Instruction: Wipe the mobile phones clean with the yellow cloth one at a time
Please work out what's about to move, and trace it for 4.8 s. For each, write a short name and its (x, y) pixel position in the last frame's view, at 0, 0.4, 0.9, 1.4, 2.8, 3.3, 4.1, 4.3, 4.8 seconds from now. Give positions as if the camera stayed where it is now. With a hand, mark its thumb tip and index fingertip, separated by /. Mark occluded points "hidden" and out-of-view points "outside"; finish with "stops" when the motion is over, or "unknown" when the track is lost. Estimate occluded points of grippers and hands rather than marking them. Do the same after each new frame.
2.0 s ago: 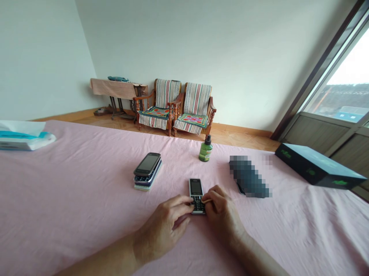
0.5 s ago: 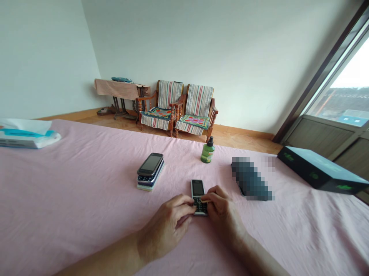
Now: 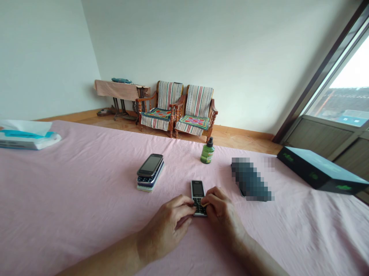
yellow cloth: (205, 204) (202, 204) (203, 206) (201, 202) (201, 202) (201, 203) (201, 205) (205, 205) (204, 193)
right hand: (210, 203)/(200, 207) (209, 205)/(197, 205) (209, 205)/(197, 208) (209, 204)/(197, 205) (207, 203)/(197, 206) (208, 204)/(197, 206) (209, 205)/(199, 210) (209, 205)/(199, 208) (210, 196)/(198, 193)

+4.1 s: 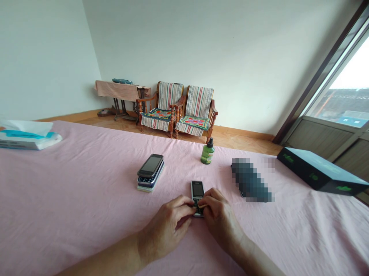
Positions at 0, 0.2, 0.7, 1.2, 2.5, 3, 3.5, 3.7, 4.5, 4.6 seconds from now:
yellow cloth: (202, 205) (205, 205) (204, 193) (207, 193) hidden (199, 184) (200, 198) (198, 183) (207, 224) (216, 208)
right hand: (209, 206)/(199, 210) (209, 206)/(199, 209) (210, 197)/(198, 193) (210, 195)/(201, 195) unknown

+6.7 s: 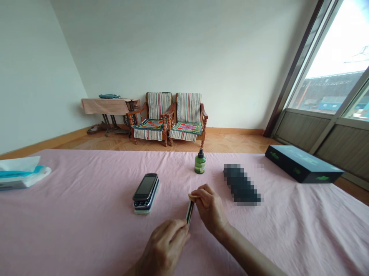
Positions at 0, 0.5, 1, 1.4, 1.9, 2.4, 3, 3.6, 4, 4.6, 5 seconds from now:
silver and black keypad phone: (189, 214) (190, 211) (190, 212) (190, 209) (191, 211) (191, 212) (191, 212) (191, 207) (192, 205) (191, 207) (189, 213)
yellow cloth: (193, 198) (190, 208) (191, 207) (188, 220) (190, 227) (193, 217) (195, 207) (190, 209) (191, 211) (194, 202) (203, 212)
left hand: (186, 234)/(193, 230) (186, 234)/(193, 233) (186, 232)/(192, 233) (184, 231)/(193, 234) (183, 231)/(191, 227) (182, 230)/(188, 216) (185, 227)/(193, 224) (188, 231)/(199, 224) (187, 232)/(198, 223) (188, 230)/(199, 221) (174, 222)/(189, 212)
right hand: (197, 196)/(190, 198) (195, 210)/(186, 211) (195, 210)/(187, 212) (194, 223)/(184, 225) (194, 228)/(183, 231) (192, 233)/(180, 236) (198, 208)/(191, 213) (197, 206)/(190, 212) (197, 209)/(190, 213) (199, 204)/(191, 202) (204, 211)/(195, 211)

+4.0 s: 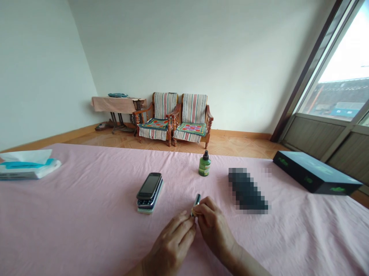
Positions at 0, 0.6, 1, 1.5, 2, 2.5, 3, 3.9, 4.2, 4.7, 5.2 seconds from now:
silver and black keypad phone: (195, 208) (194, 209) (192, 215) (195, 218) (195, 217) (195, 217) (196, 216) (195, 216) stops
yellow cloth: (194, 213) (197, 204) (206, 215) (206, 208) (206, 212) (206, 210) (206, 210) (204, 223) (204, 225) (203, 227) (210, 222)
left hand: (190, 235)/(201, 227) (191, 233)/(202, 225) (177, 223)/(193, 214) (177, 229)/(195, 217) (180, 225)/(196, 216) (182, 223)/(196, 216) (182, 224)/(196, 215) (179, 225)/(192, 210) (178, 227)/(192, 210) (181, 222)/(193, 208) (180, 223)/(196, 217)
right hand: (200, 211)/(193, 215) (202, 206)/(194, 205) (208, 215)/(198, 214) (210, 212)/(203, 215) (210, 214)/(201, 213) (210, 207)/(203, 211) (211, 215)/(202, 216) (210, 219)/(205, 224) (209, 221)/(205, 227) (206, 221)/(204, 226) (205, 218)/(209, 223)

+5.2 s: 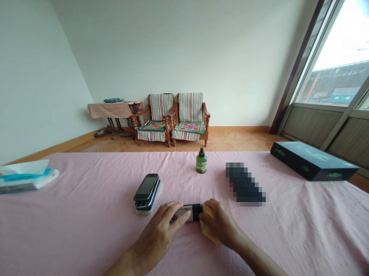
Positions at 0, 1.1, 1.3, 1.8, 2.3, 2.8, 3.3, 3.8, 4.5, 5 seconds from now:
silver and black keypad phone: (189, 213) (191, 216) (193, 219) (197, 221) (197, 220) (191, 214) (190, 210) (188, 211) (189, 207) (184, 210)
yellow cloth: (208, 218) (218, 218) (211, 216) (202, 216) (209, 219) (205, 228) (203, 229) (197, 212) (198, 208) (201, 208)
left hand: (177, 221)/(192, 214) (189, 229)/(193, 210) (191, 233)/(197, 214) (192, 240)/(201, 230) (194, 243)/(202, 233) (192, 239)/(197, 215) (189, 233)/(197, 230) (188, 232)/(195, 232) (191, 232)/(199, 230) (189, 232)/(192, 227)
right hand: (203, 215)/(206, 219) (207, 196)/(209, 200) (206, 200)/(203, 209) (203, 210)/(196, 217) (207, 211)/(201, 214) (195, 211)/(195, 214) (198, 212)/(192, 214) (197, 196)/(185, 195) (196, 191)/(190, 198) (200, 199)/(194, 202)

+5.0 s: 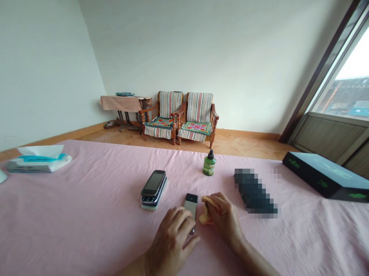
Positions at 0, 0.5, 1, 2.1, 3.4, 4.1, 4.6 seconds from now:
silver and black keypad phone: (190, 211) (191, 210) (190, 209) (199, 218) stops
yellow cloth: (208, 211) (204, 223) (204, 237) (208, 226) (209, 222) (206, 211) (210, 212)
left hand: (195, 235)/(198, 230) (190, 232)/(199, 224) (194, 238)/(201, 232) (200, 245)/(207, 239) stops
right hand: (207, 202)/(200, 204) (198, 207)/(196, 209) (197, 219)/(194, 219) (206, 212)/(198, 216) (209, 211)/(200, 210) (211, 210)/(199, 208) (214, 223)/(201, 208)

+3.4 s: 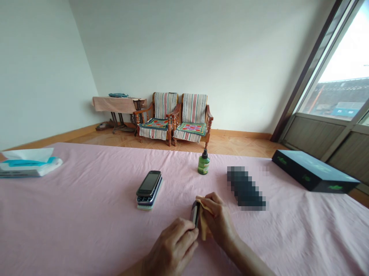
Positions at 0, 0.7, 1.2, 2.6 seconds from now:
yellow cloth: (204, 219) (201, 208) (204, 209) (209, 203)
left hand: (195, 240)/(203, 236) (194, 237)/(203, 234) (194, 237)/(203, 234) (185, 232)/(199, 228)
right hand: (203, 208)/(194, 207) (205, 207)/(193, 206) (208, 219)/(195, 205) (212, 208)/(201, 198)

